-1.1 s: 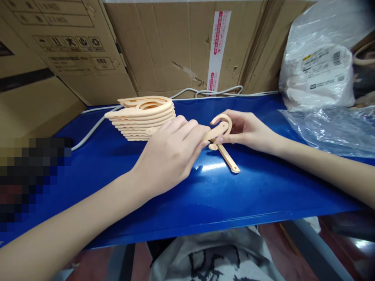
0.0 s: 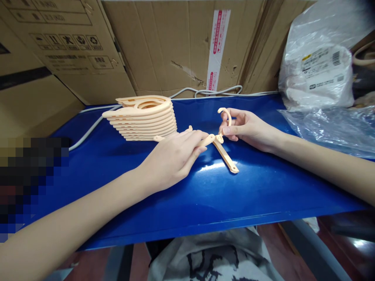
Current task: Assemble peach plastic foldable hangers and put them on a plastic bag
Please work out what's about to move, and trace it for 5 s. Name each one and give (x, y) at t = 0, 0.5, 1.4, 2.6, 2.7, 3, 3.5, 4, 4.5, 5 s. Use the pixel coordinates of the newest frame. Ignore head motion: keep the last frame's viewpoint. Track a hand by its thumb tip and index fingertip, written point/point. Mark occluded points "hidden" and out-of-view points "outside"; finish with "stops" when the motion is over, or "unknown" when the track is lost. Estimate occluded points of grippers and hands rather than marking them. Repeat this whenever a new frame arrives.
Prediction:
peach plastic hanger hook: (228, 115) (227, 115) (227, 118) (227, 121) (228, 120) (230, 119) (231, 121) (231, 124) (218, 113) (206, 116)
peach plastic hanger arm: (193, 144) (193, 143) (189, 143) (189, 145) (189, 145) (188, 144) (185, 145) (186, 147) (174, 156) (178, 159)
peach plastic hanger arm: (222, 151) (222, 151) (222, 151) (222, 151) (222, 151) (222, 151) (222, 151) (222, 151) (222, 151) (218, 137)
left hand: (205, 146)/(209, 144) (204, 146)/(209, 143) (201, 149)/(210, 142) (205, 151)/(215, 143) (204, 151)/(214, 143) (201, 150)/(213, 144) (203, 150)/(210, 142) (202, 151)/(210, 141) (203, 148)/(205, 145) (200, 144)/(202, 141)
right hand: (220, 133)/(224, 121) (220, 134)/(225, 122) (218, 137)/(225, 125) (219, 140)/(220, 126) (219, 140)/(220, 126) (219, 141)/(220, 124) (216, 141)/(210, 120) (218, 144)/(208, 122) (211, 151)/(207, 125) (219, 136)/(218, 140)

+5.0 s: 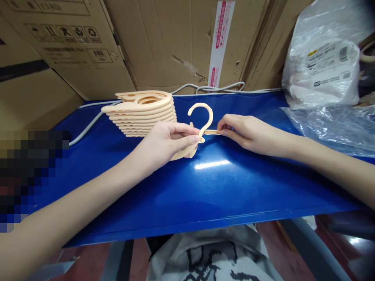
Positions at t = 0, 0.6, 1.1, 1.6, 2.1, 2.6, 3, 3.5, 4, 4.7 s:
peach plastic hanger hook: (209, 111) (210, 114) (212, 117) (210, 116) (212, 119) (214, 121) (215, 129) (207, 129) (223, 113) (221, 127)
peach plastic hanger arm: (179, 155) (178, 161) (179, 162) (180, 160) (182, 160) (184, 163) (186, 163) (185, 161) (208, 153) (220, 149)
peach plastic hanger arm: (220, 133) (226, 147) (226, 147) (226, 151) (227, 152) (227, 150) (232, 134) (221, 132) (230, 113) (226, 121)
left hand: (201, 140)/(203, 137) (204, 141)/(206, 143) (207, 144)/(209, 144) (209, 144)/(204, 145) (207, 145)/(207, 146) (208, 147)/(210, 152) (215, 157)/(211, 161) (215, 155)/(211, 162) (212, 160)/(214, 157) (200, 145)/(200, 147)
right hand: (221, 133)/(220, 136) (217, 155)/(229, 154) (215, 154)/(219, 149) (214, 153)/(214, 151) (213, 155)/(219, 157) (214, 156)/(215, 156) (219, 153)/(220, 135) (220, 138)/(214, 132) (229, 122)/(228, 122) (230, 126)/(225, 122)

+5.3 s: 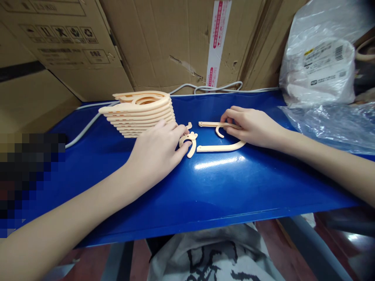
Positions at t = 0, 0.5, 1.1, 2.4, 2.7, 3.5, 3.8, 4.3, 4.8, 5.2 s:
peach plastic hanger arm: (223, 125) (218, 126) (225, 118) (223, 121) (221, 125) (219, 127) (221, 124) (220, 123) (218, 120) (216, 117)
small peach plastic clip: (190, 143) (190, 144) (191, 131) (196, 146) (195, 147) (196, 148) stops
left hand: (188, 140)/(186, 137) (188, 143)/(189, 142) (192, 133)/(195, 137) (200, 152)/(190, 148) (199, 152)/(188, 145) (196, 151)/(189, 146) (198, 150)/(187, 152) (196, 151)/(185, 155) (195, 150)/(185, 154) (199, 155)/(190, 156)
right hand: (225, 128)/(223, 126) (215, 153)/(213, 143) (214, 152)/(215, 150) (213, 152)/(208, 147) (212, 153)/(209, 149) (211, 154)/(209, 152) (212, 153)/(208, 149) (212, 153)/(209, 150) (212, 152)/(208, 148) (213, 155)/(212, 149)

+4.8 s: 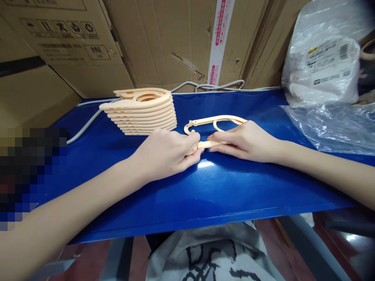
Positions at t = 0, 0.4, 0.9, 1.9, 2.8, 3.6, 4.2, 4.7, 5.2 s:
peach plastic hanger hook: (216, 125) (215, 123) (212, 124) (214, 125) (214, 126) (218, 139) (223, 134) (227, 151) (225, 151)
peach plastic hanger arm: (217, 144) (217, 144) (218, 138) (222, 161) (222, 160) (225, 159) (226, 158) (229, 168) (229, 170)
peach plastic hanger arm: (220, 118) (218, 115) (215, 116) (219, 120) (220, 121) (220, 132) (228, 128) (234, 147) (233, 149)
small peach plastic clip: (195, 147) (196, 148) (192, 146) (213, 154) (209, 158) (211, 153) (211, 150) (215, 154) (215, 155)
small peach plastic clip: (187, 128) (187, 128) (187, 128) (187, 128) (187, 128) (187, 128) (195, 132) (200, 134) (198, 134)
left hand: (196, 147)/(186, 151) (200, 152)/(191, 153) (196, 145)/(188, 145) (197, 150)/(209, 147) (212, 171)/(211, 157) (206, 157)/(208, 156) (195, 143)/(186, 144) (199, 140)/(198, 140) (221, 181)/(225, 166)
right hand: (214, 149)/(209, 145) (214, 153)/(213, 147) (225, 120)/(223, 125) (228, 128)/(216, 127) (226, 128)/(216, 127) (228, 138)/(227, 141) (233, 135)/(233, 134) (221, 138)/(206, 134) (216, 140)/(198, 133)

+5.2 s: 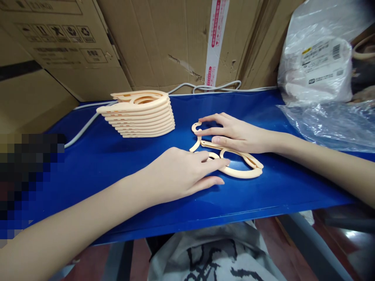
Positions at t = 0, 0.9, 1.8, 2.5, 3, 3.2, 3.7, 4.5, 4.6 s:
peach plastic hanger hook: (223, 152) (195, 143) (192, 151) hidden hidden hidden hidden hidden hidden
peach plastic hanger arm: (227, 170) (185, 158) (186, 139) (186, 138) (183, 140) (179, 137) (176, 135) stops
peach plastic hanger arm: (231, 150) (204, 149) (196, 164) (192, 161) (190, 158) (188, 152) (191, 147) stops
small peach plastic clip: (213, 156) hidden (199, 138) (201, 139) (203, 140) (199, 134) hidden hidden hidden
small peach plastic clip: (196, 136) (222, 124) (224, 123) (218, 134) (216, 137) (217, 132) (218, 137) (222, 138) (221, 138)
left hand: (220, 181)/(223, 167) (189, 147)/(191, 150) (182, 140)/(190, 141) (212, 165)/(205, 153) (206, 159)/(201, 153) (204, 151)/(198, 151) (204, 146)/(201, 147) (204, 147)/(207, 143) (204, 147)/(207, 143)
right hand: (214, 142)/(196, 135) (220, 134)/(203, 134) (215, 141)/(217, 144) (227, 131)/(222, 131) (220, 140)/(223, 140) (221, 137)/(223, 135) (221, 138)/(221, 149) (213, 147)/(211, 152) (213, 146)/(209, 152)

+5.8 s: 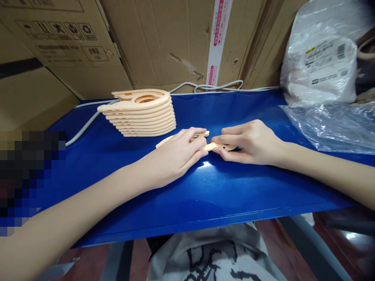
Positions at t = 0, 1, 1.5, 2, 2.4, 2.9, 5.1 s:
peach plastic hanger hook: hidden (196, 141) (196, 139) (195, 136) (198, 138) (202, 137) (204, 143)
peach plastic hanger arm: (179, 137) (185, 132) (184, 130) (184, 129) (184, 129) (186, 129) (213, 157)
peach plastic hanger arm: (193, 152) (204, 162) (204, 161) (204, 179) (208, 155) (209, 154) (214, 134)
small peach plastic clip: (202, 135) hidden hidden hidden hidden hidden (195, 152)
small peach plastic clip: (226, 147) (230, 143) (231, 142) (217, 169) (211, 148) (219, 145) (195, 140)
left hand: (209, 152)/(211, 149) (199, 148)/(203, 132) (199, 145)/(206, 132) (200, 142)/(202, 132) (200, 142)/(200, 136) (203, 144)/(202, 137) (212, 163)/(209, 131)
right hand: (217, 151)/(212, 146) (218, 155)/(228, 151) (221, 132)/(226, 130) (216, 190)/(211, 176) (228, 156)/(213, 154) (230, 149)/(219, 152) unknown

